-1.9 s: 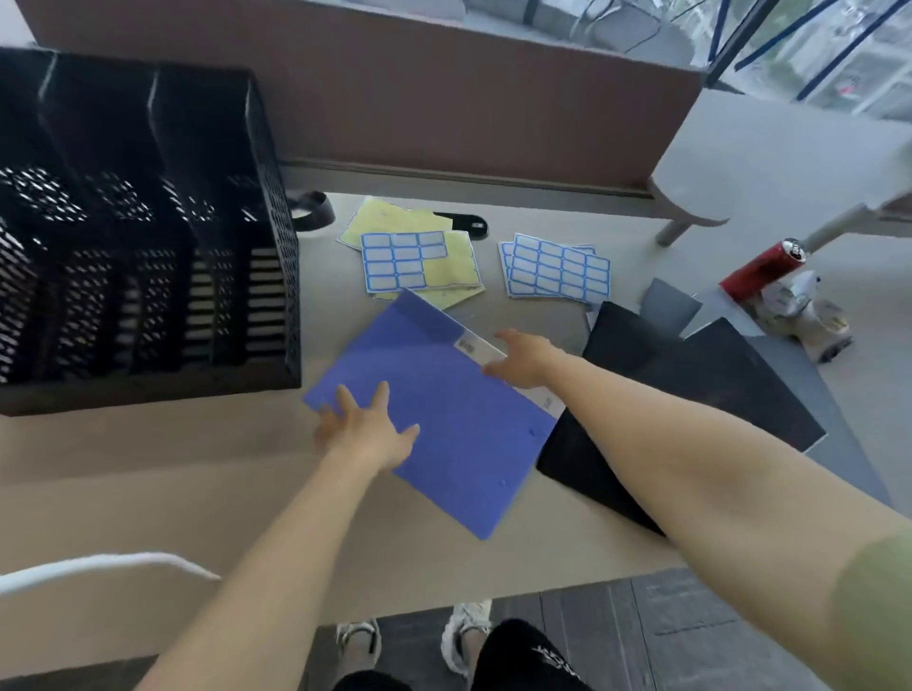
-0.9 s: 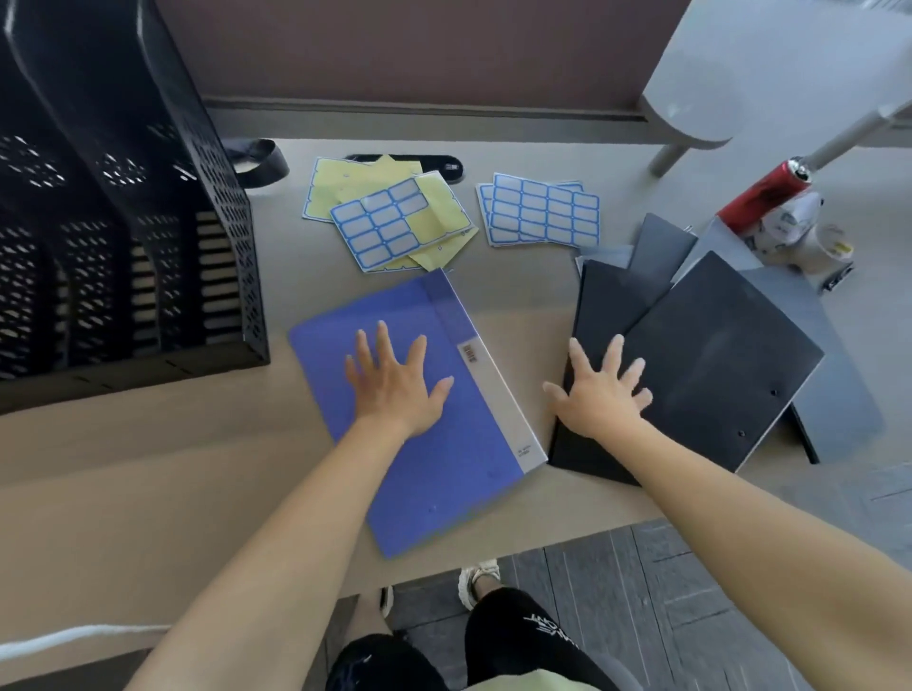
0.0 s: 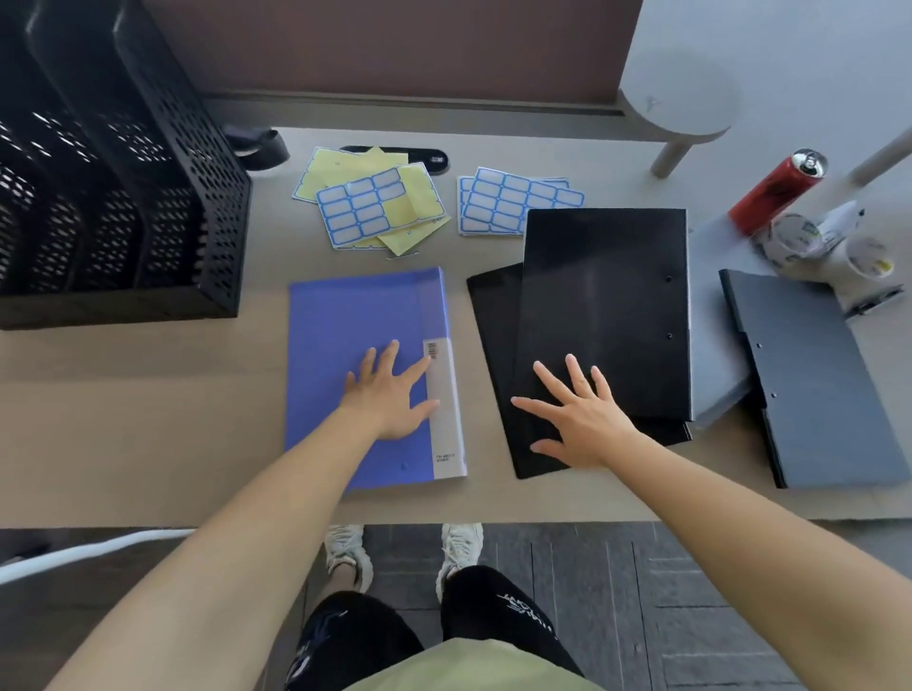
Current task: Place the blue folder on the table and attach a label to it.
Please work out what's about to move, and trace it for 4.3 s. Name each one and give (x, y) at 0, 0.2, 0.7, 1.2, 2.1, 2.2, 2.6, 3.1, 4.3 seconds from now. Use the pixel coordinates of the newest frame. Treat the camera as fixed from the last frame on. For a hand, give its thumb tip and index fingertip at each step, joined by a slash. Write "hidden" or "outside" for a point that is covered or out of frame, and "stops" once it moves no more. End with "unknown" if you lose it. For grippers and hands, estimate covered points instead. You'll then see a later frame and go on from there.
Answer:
blue folder: (375, 378) (374, 379) (377, 379) (389, 410) (372, 390) stops
partly used sheet of blue-bordered labels: (378, 204) (378, 204) (378, 204) (378, 204) (380, 206) (382, 207) (375, 227) (369, 231) (370, 247)
black folder: (506, 363) (567, 287) stops
left hand: (434, 400)/(422, 354) (401, 390)/(383, 350) (364, 343)/(341, 300) (360, 363)/(349, 338) (346, 244)/(339, 215) (351, 247)/(353, 222) (344, 257)/(329, 229) (341, 256)/(338, 261) (336, 225)/(342, 221)
right hand: (530, 441)/(514, 391) (483, 406)/(482, 361) (395, 342)/(400, 305) (400, 379)/(406, 349) (357, 286)/(358, 263) (359, 288)/(359, 267) (365, 286)/(375, 254) (359, 286)/(367, 248) (353, 294)/(357, 271)

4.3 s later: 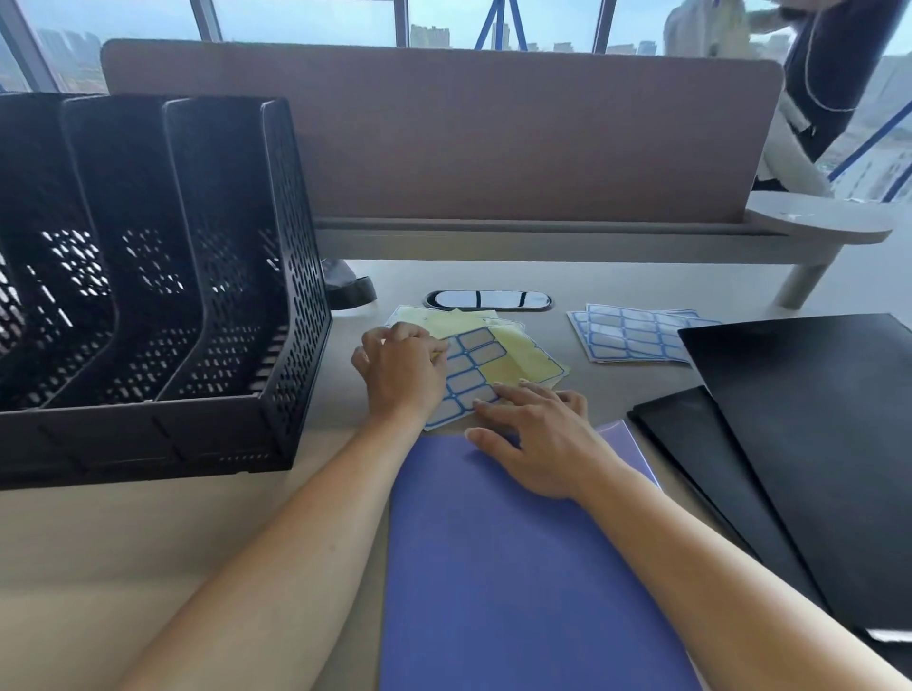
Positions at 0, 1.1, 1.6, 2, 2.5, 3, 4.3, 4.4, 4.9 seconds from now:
blue folder: (527, 563) (527, 563) (527, 563) (527, 563) (527, 563) (527, 563) (527, 563) (527, 563) (539, 620)
small white label sticker: (445, 346) (467, 383) (451, 435) (449, 443) (443, 457) (443, 455) (442, 456) (449, 453) (466, 436)
left hand: (441, 346)/(446, 344) (463, 377)/(450, 385) (431, 435)/(432, 436) (433, 438)/(437, 449) (438, 444)/(427, 445) (432, 438)/(423, 446) (415, 428)/(417, 446) (406, 427)/(410, 433) (419, 450)/(418, 421)
right hand: (473, 426)/(469, 402) (470, 394)/(480, 386) (470, 425)/(457, 441) (469, 427)/(459, 441) (451, 441)/(453, 460) (481, 459)/(446, 458) (470, 448)/(455, 460) (478, 445)/(456, 456) (474, 427)/(470, 440)

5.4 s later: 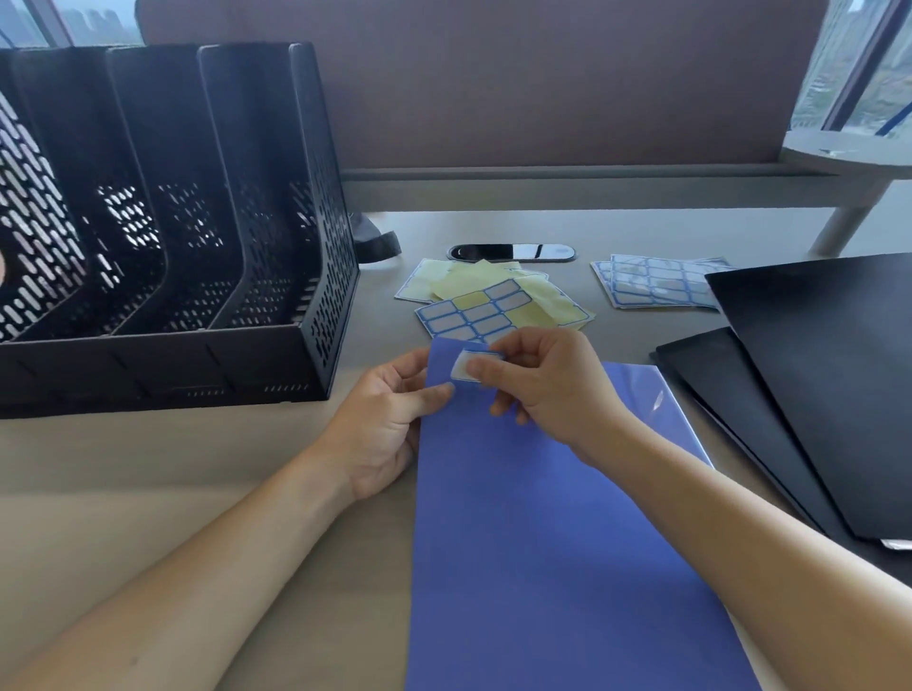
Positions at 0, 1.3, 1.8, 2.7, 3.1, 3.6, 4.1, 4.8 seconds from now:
blue folder: (563, 513) (550, 473) (552, 477) (550, 476) (554, 480) (547, 476) (541, 472) (541, 473)
small white label sticker: (473, 368) (467, 364) (467, 368) (469, 358) (467, 360) (465, 366) stops
left hand: (458, 392)/(475, 358) (460, 371)/(485, 359) (458, 373)/(481, 364) (457, 368)/(482, 366) (457, 371)/(481, 368) (451, 355)/(475, 372) (429, 334)/(463, 375) (443, 352)/(473, 365)
right hand: (464, 361)/(484, 370) (463, 343)/(479, 364) (461, 344)/(488, 370) (467, 342)/(483, 363) (465, 348)/(483, 365) (465, 345)/(473, 371) (462, 355)/(462, 375) (469, 355)/(465, 368)

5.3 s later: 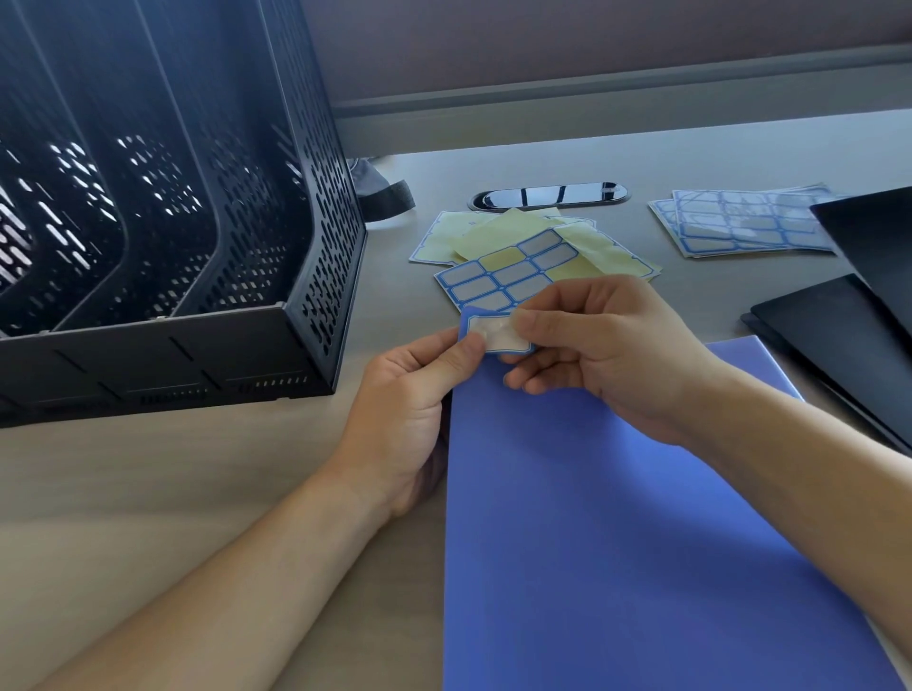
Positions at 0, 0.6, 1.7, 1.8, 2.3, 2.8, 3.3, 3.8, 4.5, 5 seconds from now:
small white label sticker: (499, 333) (504, 333) (503, 338) (504, 338) (503, 343) (495, 354) stops
left hand: (485, 346)/(521, 342) (477, 331)/(517, 340) (482, 341)/(522, 349) (490, 352)/(522, 347) (487, 361)/(518, 348) (479, 319)/(500, 356) (425, 313)/(502, 349) (482, 343)/(498, 344) stops
right hand: (513, 321)/(511, 339) (518, 322)/(520, 334) (514, 321)/(510, 342) (516, 322)/(510, 343) (513, 330)/(512, 350) (507, 339)/(505, 359) (507, 338)/(505, 359) (492, 340)/(501, 362) (492, 338)/(524, 320) (492, 342)/(511, 342)

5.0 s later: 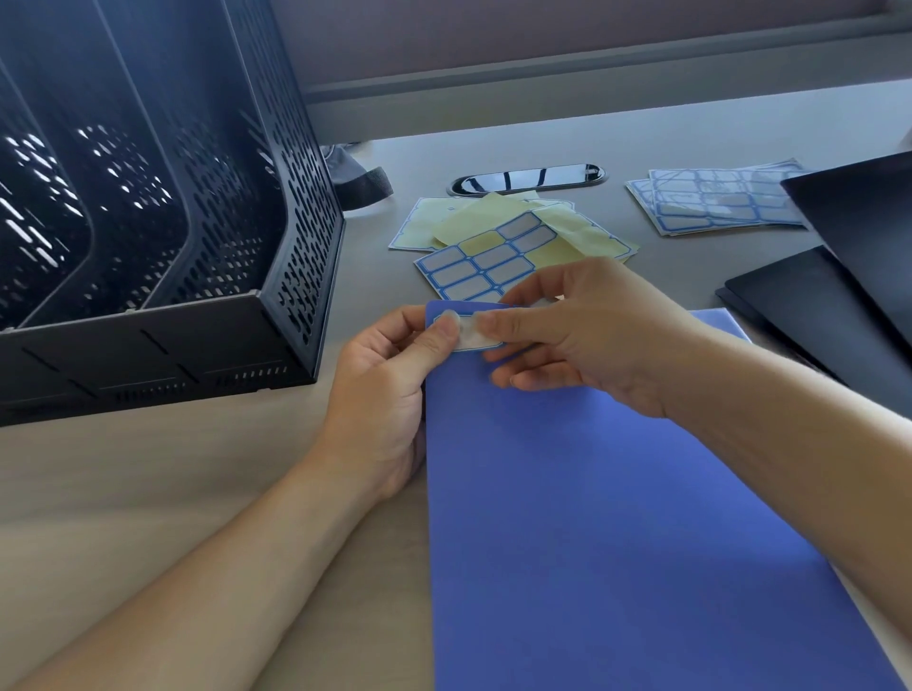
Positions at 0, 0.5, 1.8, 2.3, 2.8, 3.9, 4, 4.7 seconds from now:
blue folder: (620, 499) (619, 501) (617, 503) (615, 504) (626, 504) (625, 511) (624, 510) (641, 530)
small white label sticker: (470, 331) (471, 345) (466, 343) (462, 343) (471, 332) (467, 347) (467, 340) (471, 349)
left hand: (458, 324)/(476, 320) (471, 325)/(491, 329) (461, 323)/(475, 326) (461, 284)/(457, 349) (463, 338)/(500, 335) (454, 313)/(488, 340) (457, 321)/(491, 338) (461, 296)/(457, 350)
right hand: (470, 322)/(489, 323) (464, 332)/(494, 323) (475, 330)/(517, 318) (475, 307)/(507, 342) (468, 330)/(531, 337) (469, 349)/(526, 344) (467, 345)/(530, 341) (477, 308)/(506, 342)

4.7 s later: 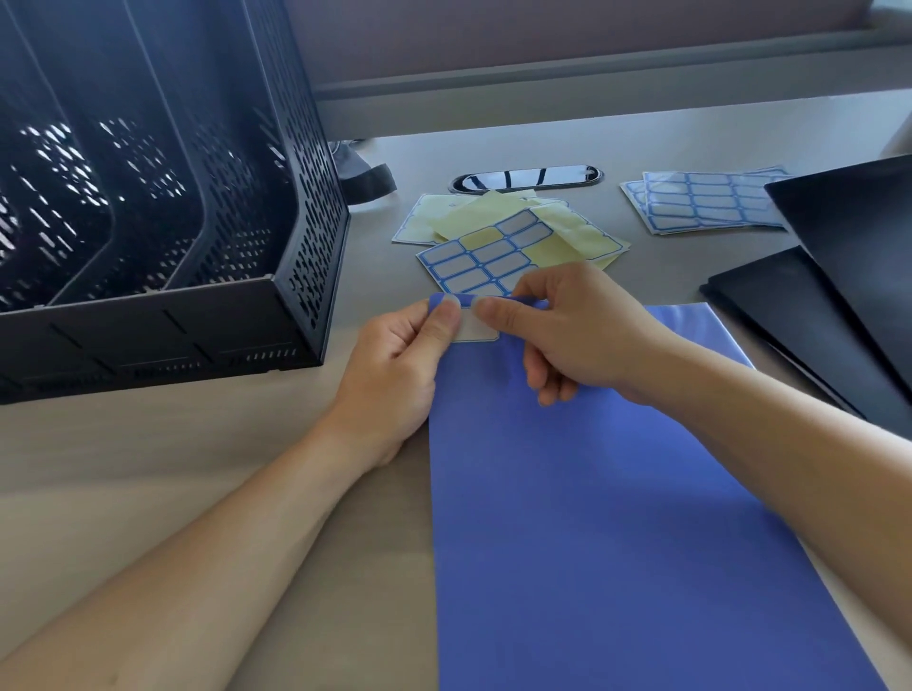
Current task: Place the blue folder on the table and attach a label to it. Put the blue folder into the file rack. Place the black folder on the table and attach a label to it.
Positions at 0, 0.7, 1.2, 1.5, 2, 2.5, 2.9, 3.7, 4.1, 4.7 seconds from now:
blue folder: (618, 492) (608, 457) outside hidden outside outside outside hidden hidden hidden
small white label sticker: (470, 325) (314, 114) hidden hidden hidden outside outside hidden hidden hidden
black folder with white paper inside: (858, 242) (858, 242) (858, 242) hidden hidden hidden hidden outside (835, 359) (690, 420)
left hand: (462, 282)/(456, 336) (302, 158)/(335, 205) unknown
right hand: (476, 296)/(502, 328) (688, 151)/(746, 29) (324, 89)/outside outside outside outside (33, 164)/(47, 165) (854, 399)/(908, 330) outside outside

